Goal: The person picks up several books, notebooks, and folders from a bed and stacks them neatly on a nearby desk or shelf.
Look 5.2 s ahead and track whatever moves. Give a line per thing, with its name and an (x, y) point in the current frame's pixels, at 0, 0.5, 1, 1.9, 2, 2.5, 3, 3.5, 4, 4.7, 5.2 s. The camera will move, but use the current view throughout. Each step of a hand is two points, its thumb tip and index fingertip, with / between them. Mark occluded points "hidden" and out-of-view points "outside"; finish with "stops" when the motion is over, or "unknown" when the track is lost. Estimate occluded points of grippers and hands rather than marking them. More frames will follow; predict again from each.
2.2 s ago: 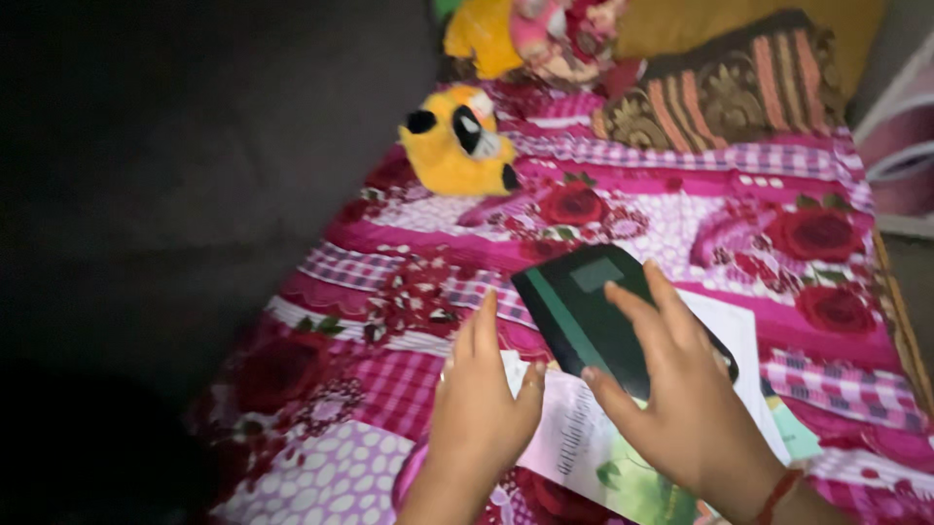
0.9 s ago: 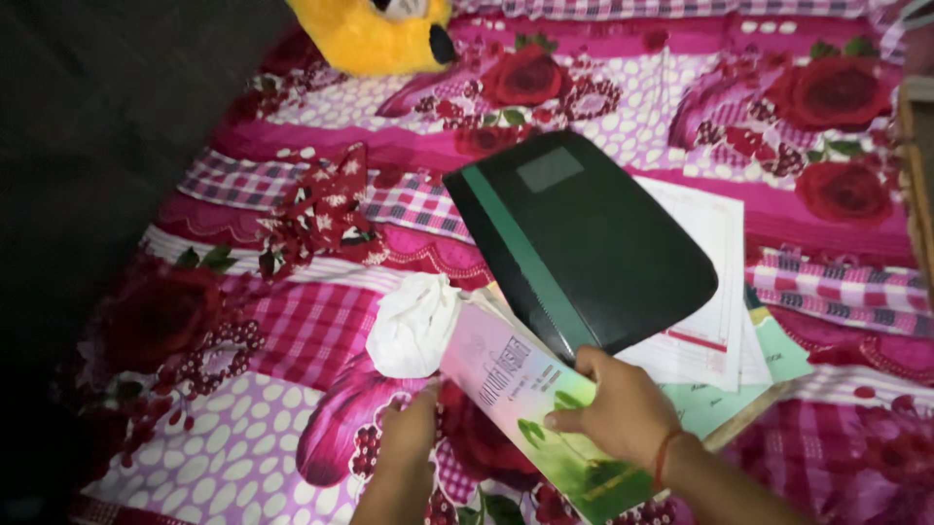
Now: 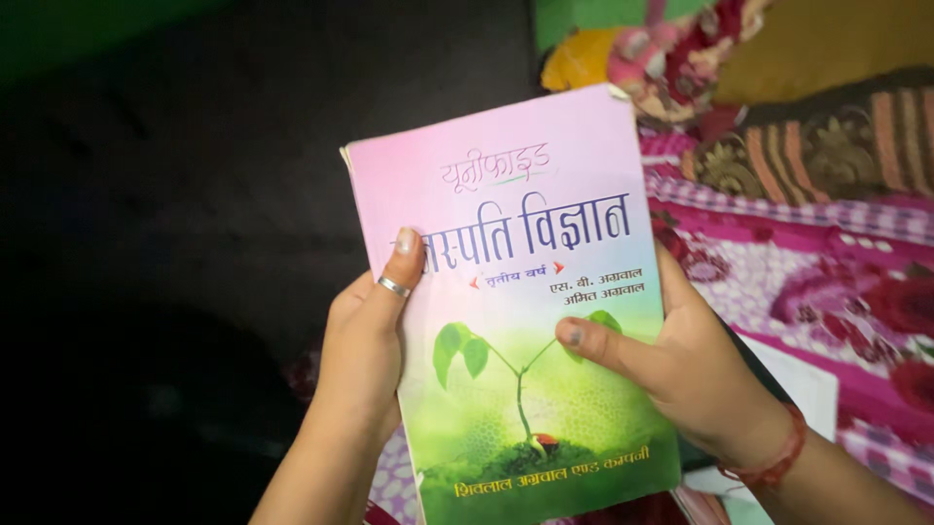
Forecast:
pink and green botany textbook: (514, 306) (149, 160) hidden hidden hidden outside outside hidden hidden hidden hidden
black folder with green stripe: (759, 372) (759, 372) (759, 372) (759, 372) (759, 372) (759, 372) (759, 372) (759, 372) (759, 372) (759, 372) (661, 394)
left hand: (406, 235)/(458, 256) (24, 142)/(117, 148) unknown
right hand: (574, 333)/(582, 260) (448, 300)/(456, 210) outside outside outside outside outside outside outside (772, 330)/(834, 219) (736, 459)/(758, 428)

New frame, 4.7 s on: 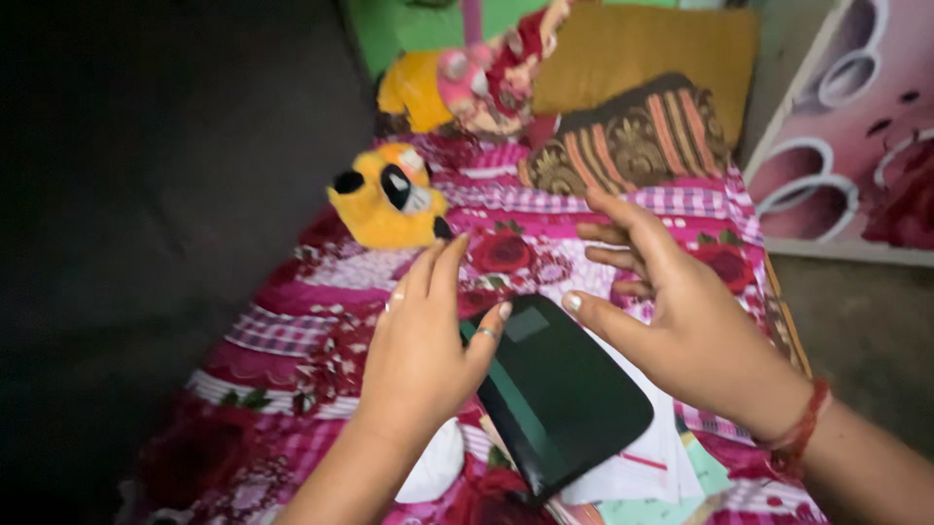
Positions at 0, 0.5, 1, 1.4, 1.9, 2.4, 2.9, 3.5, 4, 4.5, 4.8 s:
black folder with green stripe: (555, 391) (539, 378) (549, 398) (534, 424) (519, 366) (460, 465) (439, 480) stops
white index sheets: (649, 452) (649, 452) (649, 452) (649, 452) (649, 452) (649, 452) (604, 401) (612, 388) (617, 386) (623, 368) (587, 325)
left hand: (501, 312)/(455, 234) (515, 415)/(488, 406) (511, 467)/(485, 464) (475, 471)/(460, 450) (450, 483)/(452, 446) (411, 518)/(370, 491) (536, 504)/(517, 480) (570, 478)/(560, 465) (563, 457)/(541, 460) (550, 454)/(541, 429) (500, 435)/(498, 405)
right hand: (574, 311)/(593, 200) (611, 413)/(621, 377) (628, 428)/(646, 431) (605, 425)/(606, 416) (596, 367)/(584, 358) (532, 434)/(537, 405) (646, 478)/(652, 462) (665, 475)/(665, 439) (659, 474)/(672, 445) (653, 431)/(644, 437) (613, 395)/(593, 384)

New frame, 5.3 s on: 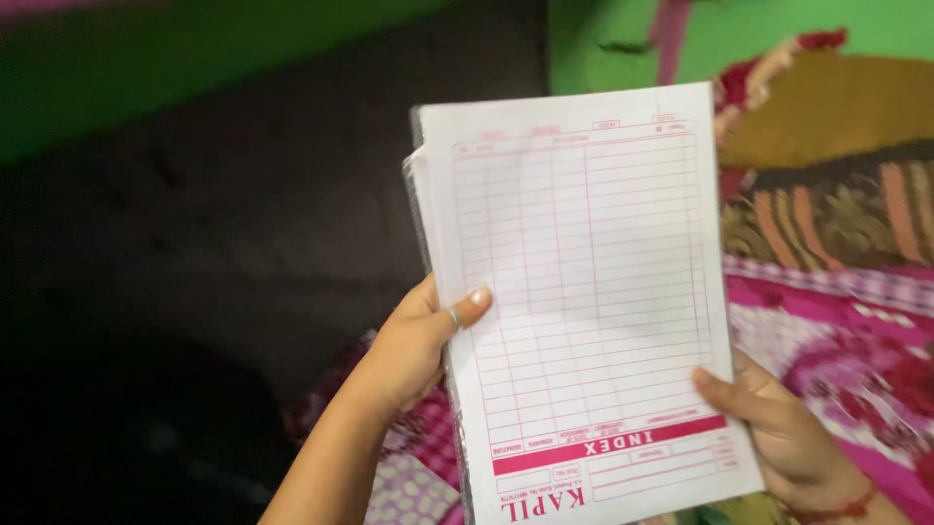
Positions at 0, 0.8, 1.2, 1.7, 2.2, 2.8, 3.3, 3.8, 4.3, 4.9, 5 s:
white index sheets: (584, 306) hidden hidden hidden outside outside outside outside outside hidden hidden
right hand: (705, 379)/(668, 359) (391, 239)/(383, 189) outside/(30, 43) outside outside outside outside outside outside unknown

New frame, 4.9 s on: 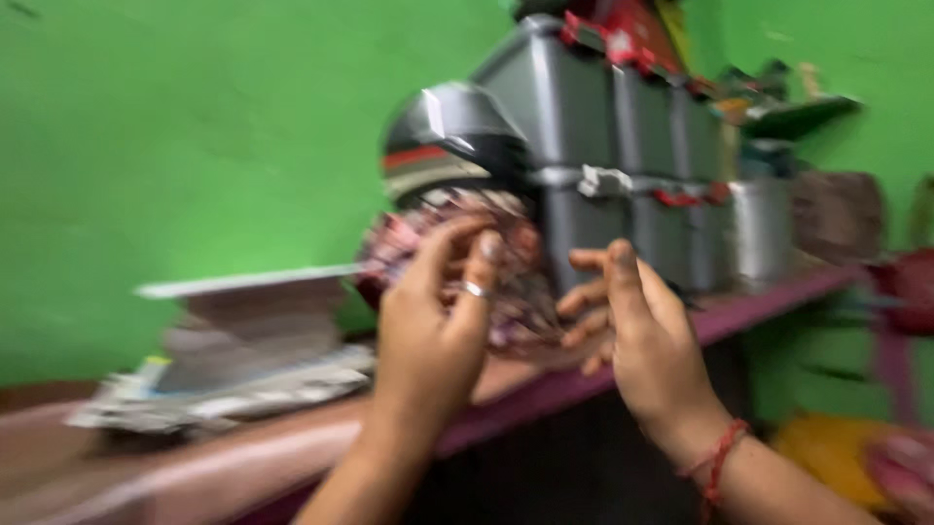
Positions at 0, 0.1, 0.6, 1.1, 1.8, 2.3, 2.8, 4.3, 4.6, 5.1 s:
sunset landscape notebook: hidden hidden outside outside outside outside outside outside (527, 465) (266, 198)
left hand: (492, 242)/(488, 225) (555, 263)/(553, 238) outside outside outside outside outside outside outside/(407, 462) (167, 203)/(208, 188)
right hand: (625, 253)/(574, 268) (719, 278)/(648, 283) outside outside outside outside outside outside (690, 453)/(652, 460) (507, 224)/(495, 199)

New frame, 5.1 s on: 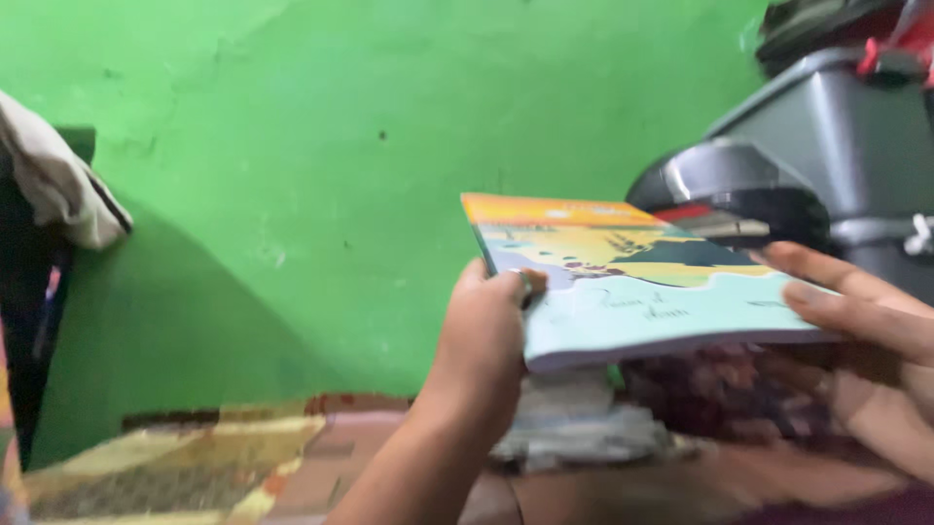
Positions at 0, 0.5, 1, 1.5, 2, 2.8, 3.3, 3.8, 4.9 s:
sunset landscape notebook: (628, 277) (549, 321) (557, 317) (508, 301) stops
left hand: (531, 278)/(543, 264) (485, 299)/(491, 304) (506, 256)/(490, 285) (757, 307)/(738, 324) outside unknown
right hand: (808, 290)/(778, 262) (618, 290)/(619, 309) (623, 309)/(637, 306) (780, 382)/(776, 348) outside unknown

